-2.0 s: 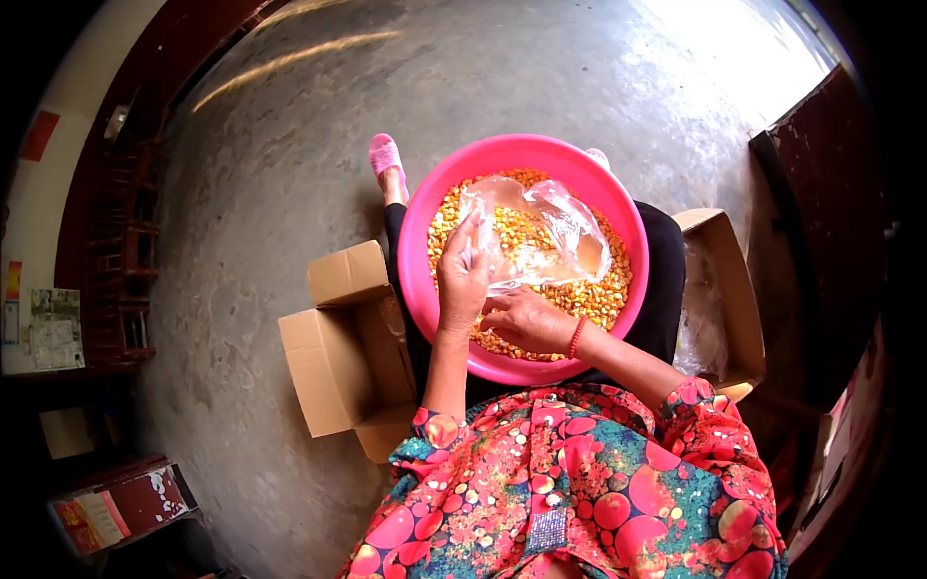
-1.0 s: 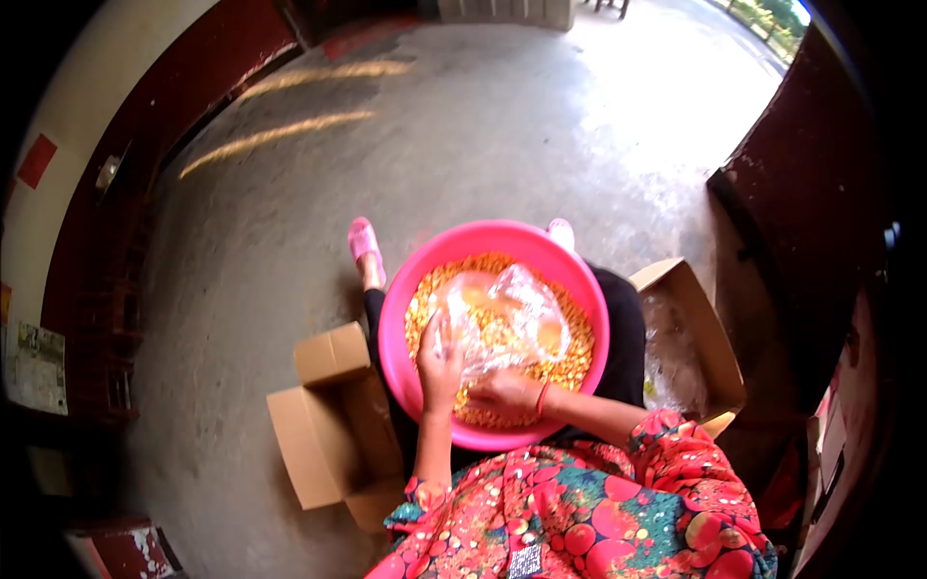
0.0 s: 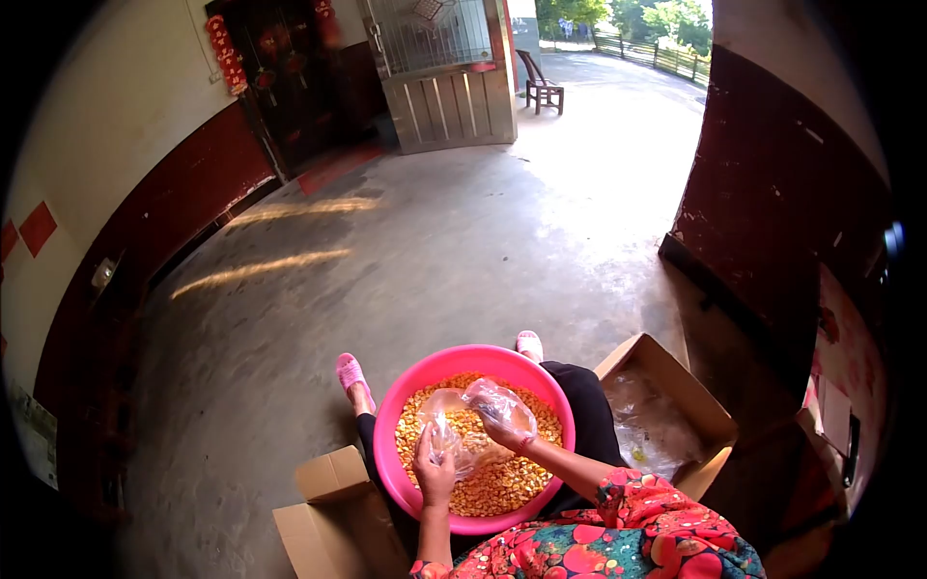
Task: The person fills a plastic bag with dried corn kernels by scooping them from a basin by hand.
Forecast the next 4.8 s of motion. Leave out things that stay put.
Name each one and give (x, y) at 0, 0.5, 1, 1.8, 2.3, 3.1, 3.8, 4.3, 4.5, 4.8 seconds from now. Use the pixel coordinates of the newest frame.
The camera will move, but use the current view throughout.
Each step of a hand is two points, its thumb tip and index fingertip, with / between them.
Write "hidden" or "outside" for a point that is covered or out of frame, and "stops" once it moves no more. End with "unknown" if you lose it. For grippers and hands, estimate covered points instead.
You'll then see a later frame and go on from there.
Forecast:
left hand: (444, 453)/(431, 425) (442, 449)/(424, 424) (449, 447)/(427, 420) (442, 445)/(438, 437) (428, 445)/(428, 437) (426, 442)/(436, 439) stops
right hand: (486, 409)/(474, 404) (463, 484)/(454, 480) (462, 507)/(460, 500) (461, 494)/(462, 490) (459, 442)/(471, 458) (481, 384)/(470, 390) (472, 511)/(481, 502) (467, 459)/(470, 470) (464, 479)/(477, 490) (459, 475)/(472, 487)

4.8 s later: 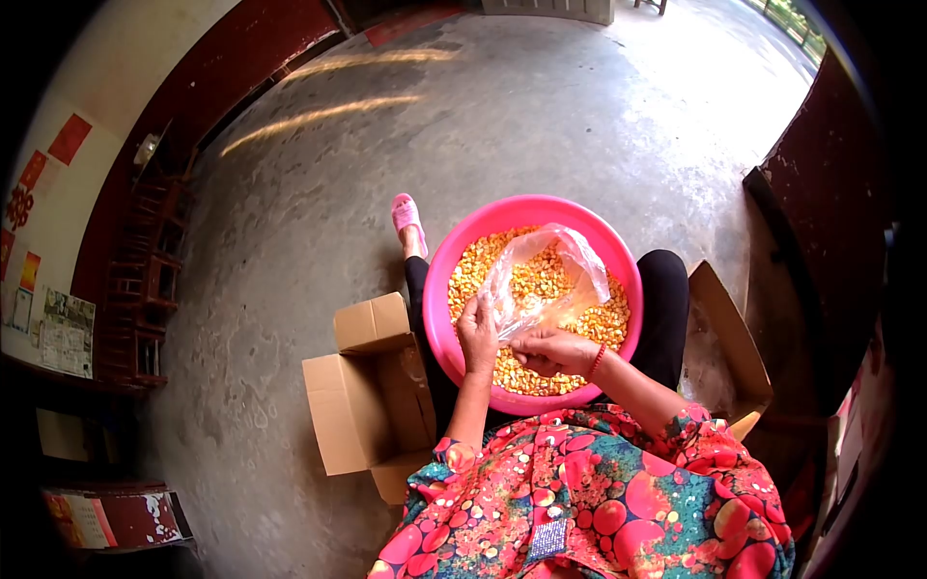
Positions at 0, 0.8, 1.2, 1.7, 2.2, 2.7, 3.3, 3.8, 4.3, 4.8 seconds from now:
right hand: (515, 342)/(526, 358) (519, 371)/(516, 370) (522, 387)/(529, 379) (527, 337)/(528, 353) (531, 277)/(533, 296) (541, 257)/(533, 266) (508, 382)/(502, 374) (518, 389)/(524, 378) (516, 371)/(523, 365) (535, 251)/(534, 270)

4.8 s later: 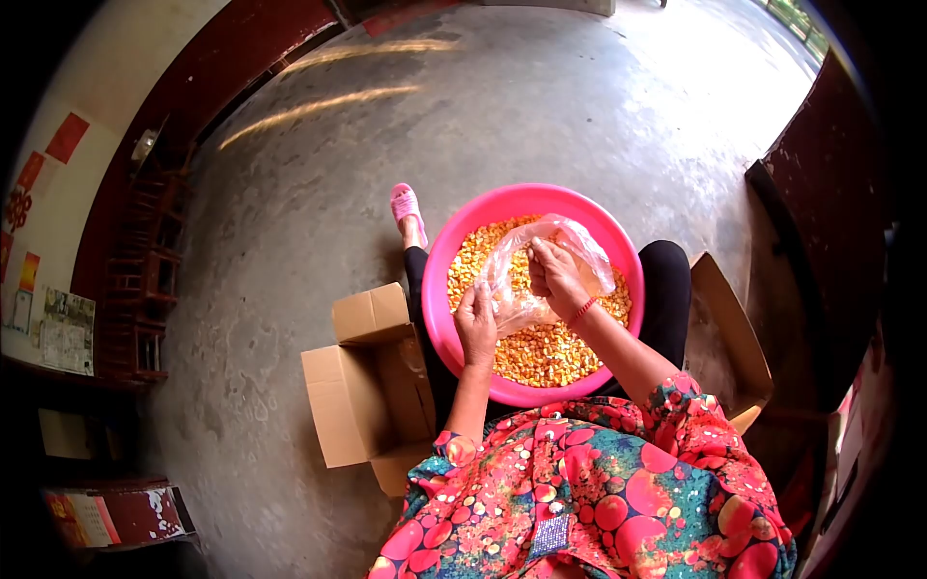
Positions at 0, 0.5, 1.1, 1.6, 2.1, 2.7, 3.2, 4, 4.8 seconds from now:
right hand: (535, 241)/(534, 260) (519, 247)/(508, 256) (503, 372)/(501, 364) (504, 359)/(515, 360) (513, 342)/(520, 358) (529, 241)/(527, 251) (516, 328)/(509, 326) (510, 381)/(519, 373) (508, 356)/(517, 354)

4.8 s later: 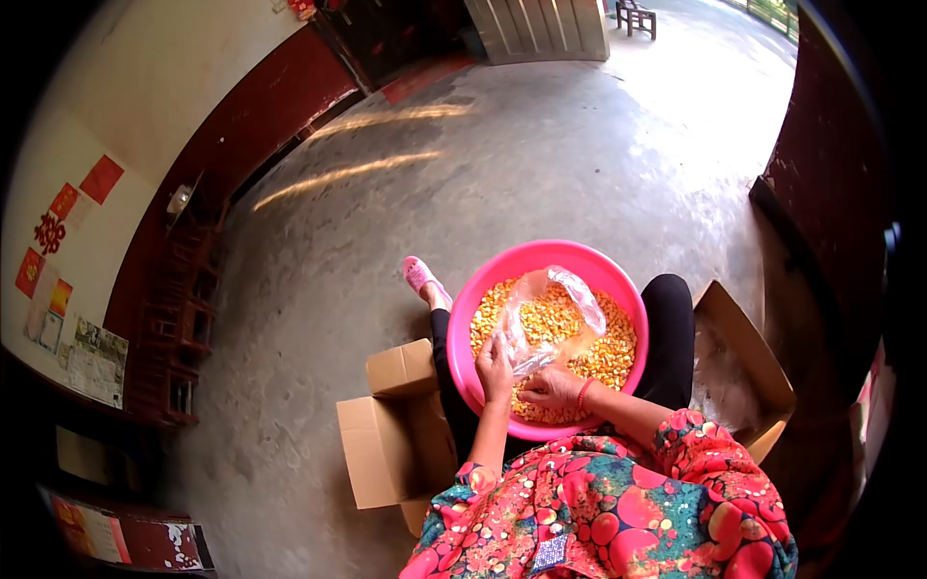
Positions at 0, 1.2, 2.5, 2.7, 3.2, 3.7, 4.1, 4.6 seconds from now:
right hand: (524, 396)/(534, 394) (537, 293)/(543, 312) (526, 417)/(535, 410) (524, 414)/(541, 409) (515, 367)/(538, 383) (567, 279)/(566, 293) (574, 289)/(571, 314) (531, 410)/(529, 405)

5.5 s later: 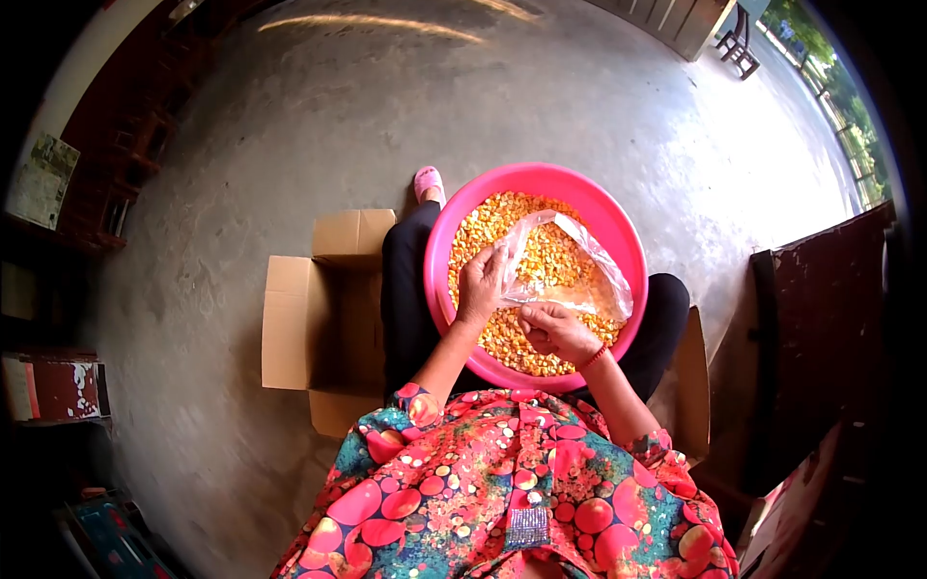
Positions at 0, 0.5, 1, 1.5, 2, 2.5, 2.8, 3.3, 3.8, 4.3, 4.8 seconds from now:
right hand: (529, 303)/(531, 325) (592, 238)/(583, 241) (515, 313)/(503, 314) (483, 351)/(488, 344) (486, 350)/(490, 344) (509, 300)/(507, 319) (518, 307)/(519, 326) (559, 242)/(550, 253) (511, 339)/(508, 335) (505, 337)/(508, 341) (558, 255)/(549, 264)

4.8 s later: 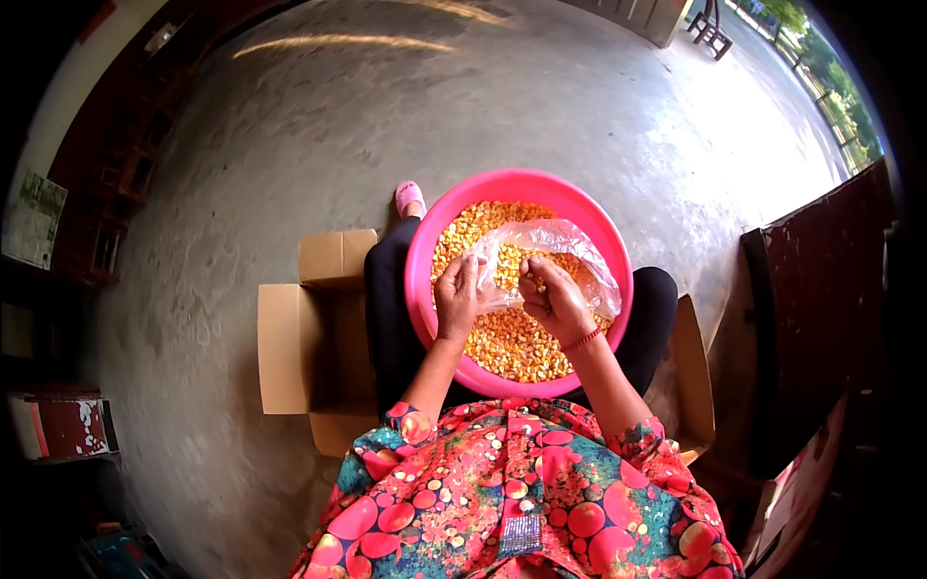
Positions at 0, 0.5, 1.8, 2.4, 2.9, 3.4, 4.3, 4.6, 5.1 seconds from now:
right hand: (534, 262)/(526, 272) (518, 239)/(506, 231) (496, 332)/(496, 342) (564, 240)/(556, 245) (577, 245)/(577, 234) (488, 339)/(484, 333) (499, 325)/(498, 340) (539, 255)/(532, 262) (541, 245)/(536, 229)

